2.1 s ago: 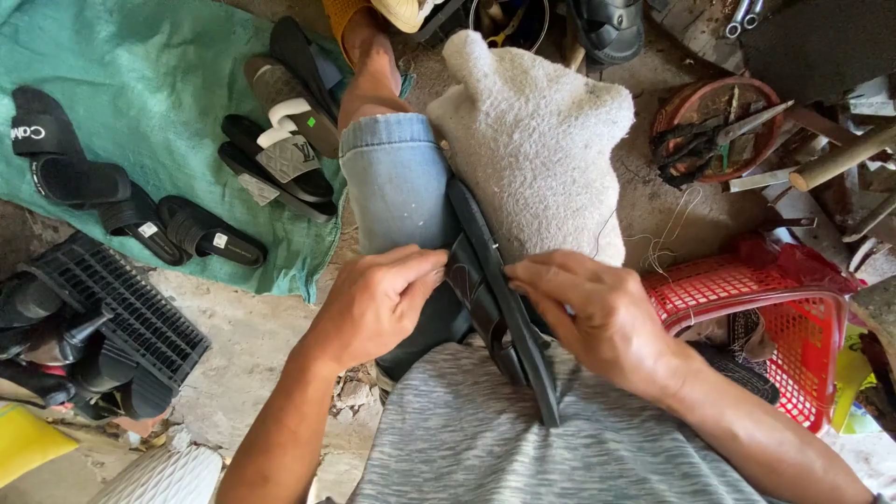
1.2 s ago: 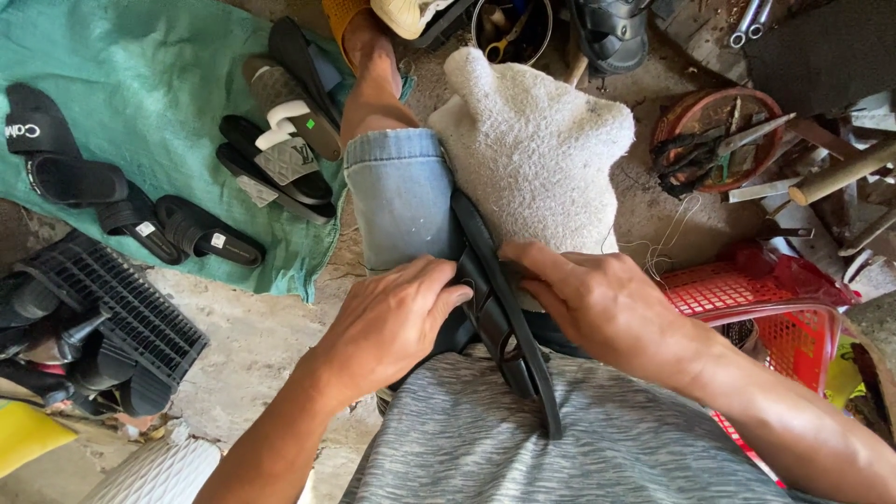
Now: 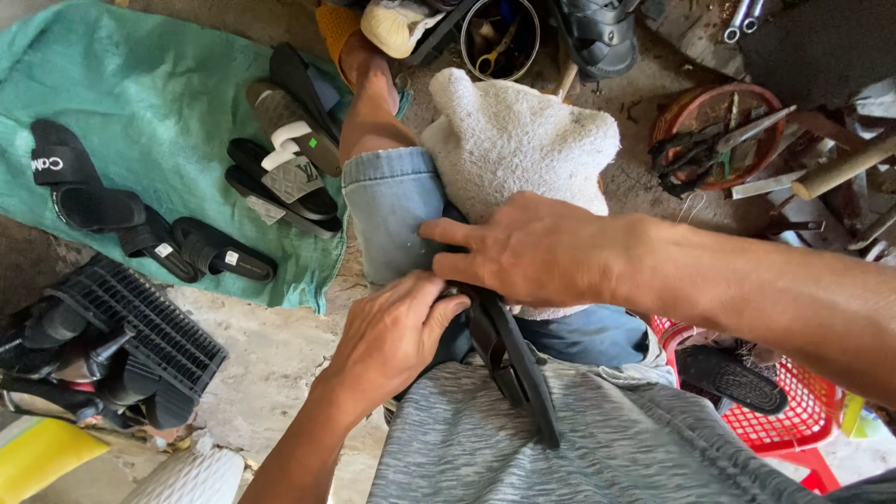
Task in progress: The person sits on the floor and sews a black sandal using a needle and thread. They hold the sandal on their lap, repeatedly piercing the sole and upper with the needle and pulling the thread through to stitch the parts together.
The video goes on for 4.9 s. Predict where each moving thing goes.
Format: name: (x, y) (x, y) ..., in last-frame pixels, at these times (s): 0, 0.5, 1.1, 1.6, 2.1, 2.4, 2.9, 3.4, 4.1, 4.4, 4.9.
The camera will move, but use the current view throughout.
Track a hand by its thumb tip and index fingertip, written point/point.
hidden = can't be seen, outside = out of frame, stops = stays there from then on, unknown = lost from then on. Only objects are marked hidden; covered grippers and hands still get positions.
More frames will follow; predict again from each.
black strapped sandal: (504, 336) (502, 335) (509, 321) (477, 341) (529, 312) (554, 321) (562, 317) (559, 311) (559, 316) (558, 312) (525, 316)
stitching awl needle: (448, 291) (345, 332) (383, 309) (430, 319) (442, 291) (497, 286) (529, 290) (506, 271) (453, 298) (429, 300) (294, 378)
dark sewing thread: (468, 283) (411, 301) (413, 282) (420, 261) hidden hidden hidden hidden (491, 293) (493, 293) (399, 318)
left hand: (461, 304)/(446, 293) (387, 330)/(337, 354) (417, 310)/(371, 335) (441, 320)/(444, 266) (439, 279)/(415, 314) (484, 286)/(485, 273) (515, 275)/(511, 280) (512, 273)/(509, 263) (478, 293)/(463, 308) (480, 300)/(471, 267) (314, 377)/(326, 354)
right hand: (487, 278)/(447, 271) (518, 296)/(466, 270) (571, 350)/(543, 336) (523, 418)/(522, 278) (582, 349)/(570, 327) (623, 341)/(590, 306) (636, 332)/(594, 295) (640, 339)/(597, 312) (630, 359)/(602, 327) (631, 358)/(604, 324) (614, 339)/(607, 287)

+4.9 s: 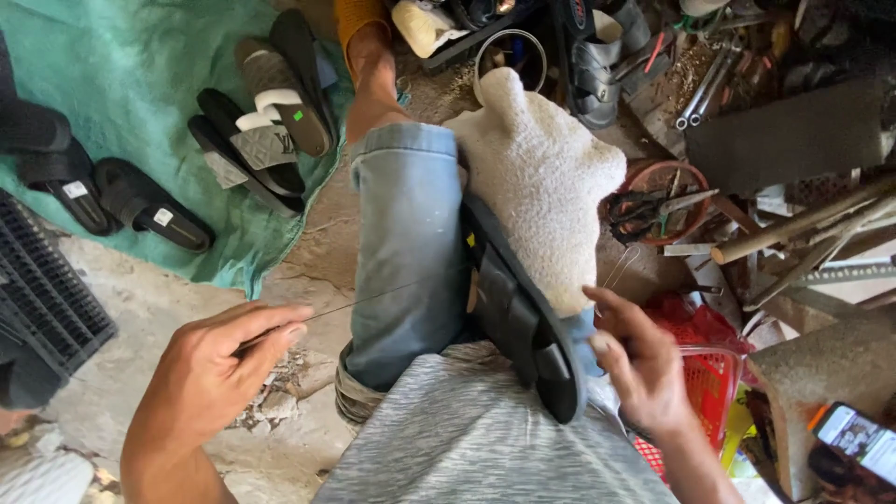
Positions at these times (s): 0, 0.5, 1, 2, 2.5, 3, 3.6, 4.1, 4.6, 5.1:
black strapped sandal: (521, 308) (521, 308) (521, 308) (522, 304) (553, 294) (546, 297) (547, 298) (549, 296) (549, 306) (494, 306)
stitching awl needle: (266, 335) (372, 315) (465, 298) (444, 278) (455, 281) (555, 281) (574, 273) (566, 272) (551, 278) (434, 284)
dark sewing thread: (392, 290) (418, 265) hidden hidden hidden hidden hidden hidden hidden hidden
left hand: (290, 336)/(306, 315) (381, 267)/(381, 230) (462, 291)/(474, 286) (459, 282)/(470, 236) (437, 318)/(454, 273) (515, 313)/(552, 284) (545, 309)/(567, 275) (544, 312)/(560, 273) (533, 310)/(552, 275) (423, 294)/(440, 277)
right hand: (594, 338)/(589, 293) (648, 318)/(663, 284) (567, 288)/(556, 284) (547, 388)/(559, 301) (640, 305)/(592, 268) (634, 303)/(590, 270) (634, 302)/(592, 275) (638, 301)/(594, 272) (621, 355)/(603, 298) (507, 415)/(517, 327)

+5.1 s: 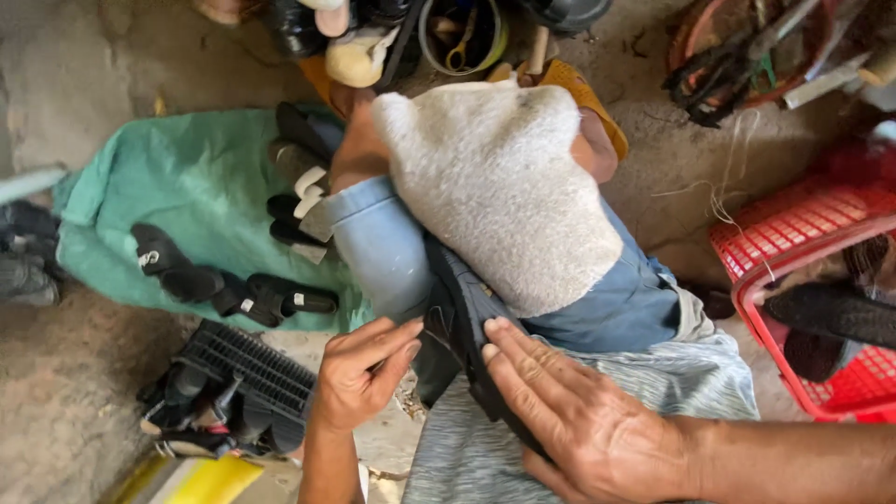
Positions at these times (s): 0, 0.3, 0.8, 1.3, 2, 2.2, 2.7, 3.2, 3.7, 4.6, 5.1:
black strapped sandal: (473, 336) (471, 335) (475, 343) (485, 337) (481, 310) (483, 310) (479, 317) (485, 341) (493, 332) (506, 286) (529, 276)
stitching awl needle: (420, 330) (431, 334) (414, 335) (415, 338) (434, 313) (435, 313) (362, 367) (384, 338) (383, 333) (405, 320) (490, 309)
dark sewing thread: hidden hidden hidden (565, 194) (567, 238) (558, 241) (404, 331) (402, 321) (541, 280) hidden hidden
left hand: (414, 344)/(421, 322) (421, 343)/(423, 318) (427, 339)/(424, 323) (434, 348)/(425, 333) (452, 332)/(430, 326) (453, 330)/(429, 324) (403, 351)/(366, 378) (403, 344)/(379, 363) (412, 330)/(389, 295) (436, 316)/(428, 312) (467, 299)/(485, 290)
right hand: (526, 441)/(487, 360) (525, 429)/(484, 358) (507, 460)/(488, 366) (505, 292)/(489, 273) (483, 294)/(474, 292) (489, 305)/(467, 297) (493, 315)/(483, 306) (415, 331)/(396, 301) (398, 307)/(408, 303) (523, 313)/(512, 277) (556, 296)/(531, 276)

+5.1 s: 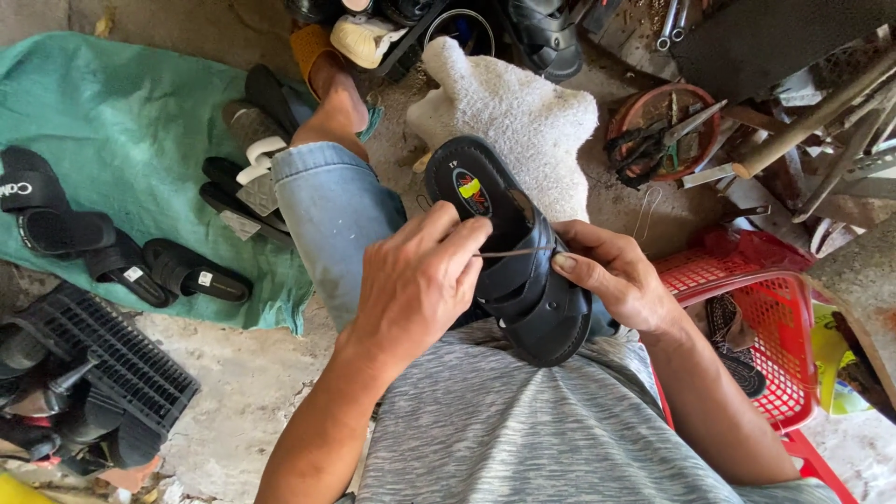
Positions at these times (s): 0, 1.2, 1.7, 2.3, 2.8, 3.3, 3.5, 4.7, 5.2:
black strapped sandal: (510, 252) (474, 274) (474, 274) (474, 274) (487, 264) (538, 248) (540, 245) (518, 294) (464, 293)
stitching awl needle: (490, 255) (297, 338) (247, 338) (403, 299) (349, 281) (473, 266) (508, 252) (415, 272) (413, 276)
dark sewing thread: hidden (356, 304) (392, 280) (509, 257) hidden hidden hidden hidden hidden
left hand: (468, 244)/(491, 234) (320, 337)/(326, 335) (280, 340)/(291, 358) (417, 291)/(431, 279) (369, 285)/(372, 255) (438, 310)/(456, 265) (475, 287)/(497, 254) (436, 272)/(451, 252) (408, 286)/(416, 267)
right hand: (547, 256)/(522, 241) (538, 283)/(556, 283) (561, 257)/(565, 219) (573, 252)/(570, 279) (536, 336)/(532, 275) (628, 220)/(599, 213) (626, 214)/(598, 206) (575, 362)/(558, 266) (518, 383)/(499, 301)

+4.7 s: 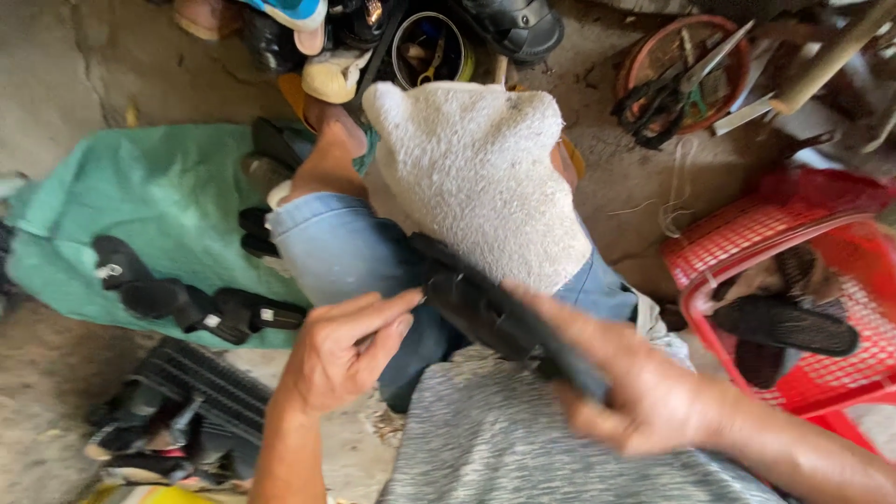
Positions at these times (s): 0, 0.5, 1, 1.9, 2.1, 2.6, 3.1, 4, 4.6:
black strapped sandal: (501, 319) (447, 328) (450, 327) (450, 325) (449, 325) (420, 317) (444, 342) (460, 324) (464, 335)
stitching awl needle: (385, 325) (399, 316) (408, 316) (404, 317) (403, 318) (370, 339) (374, 342) (400, 322) (403, 315)
dark sewing thread: hidden hidden hidden hidden hidden hidden hidden (524, 253) (524, 232)
left hand: (407, 320)/(420, 296) (394, 328)/(400, 306) (404, 330)/(407, 304) (409, 325)/(411, 300) (413, 323)/(415, 304) (369, 342)/(370, 341) (393, 349)/(375, 350) (422, 326)/(390, 334) (426, 323)/(388, 336)
right hand: (560, 391)/(525, 295) (505, 417)/(466, 344) (520, 396)/(471, 343) (517, 386)/(468, 348) (507, 391)/(467, 350) (456, 432)/(411, 400) (520, 372)/(522, 346) (469, 320)/(461, 320) (495, 304)/(405, 295)

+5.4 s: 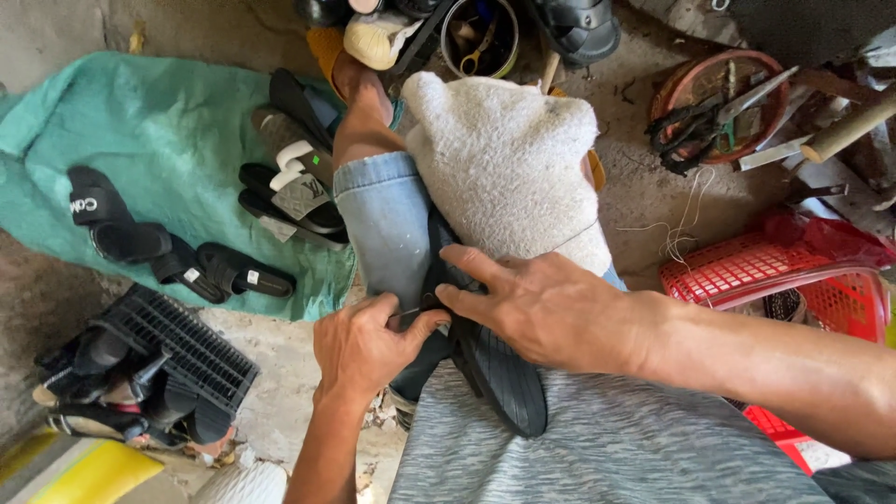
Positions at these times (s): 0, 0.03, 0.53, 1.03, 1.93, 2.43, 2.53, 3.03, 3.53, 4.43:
black strapped sandal: (483, 329) (483, 328) (481, 326) (473, 327) (466, 333) (453, 331) (466, 325) (528, 305) (564, 294) (547, 317)
stitching awl needle: (406, 316) (406, 315) (423, 307) (348, 345) (362, 324) (383, 311) (388, 308) (413, 293) (498, 314) (516, 303)
dark sewing thread: (577, 232) (577, 232) (572, 227) (567, 221) (396, 276) hidden hidden hidden hidden hidden
left hand: (446, 317)/(385, 337) (445, 317)/(384, 338) (454, 313)/(413, 319) (386, 340)/(349, 357) (378, 334)/(372, 324) (400, 325)/(399, 344) (404, 324)/(389, 353) (439, 281)/(430, 282) (476, 298)/(508, 272) (520, 291)/(515, 285)
right hand: (498, 316)/(441, 288) (495, 318)/(440, 289) (489, 340)/(426, 282) (498, 331)/(430, 275) (404, 280)/(412, 277) (454, 371)/(426, 276) (480, 359)/(465, 272) (570, 312)/(547, 288) (630, 290)/(593, 276) (599, 326)/(568, 300)

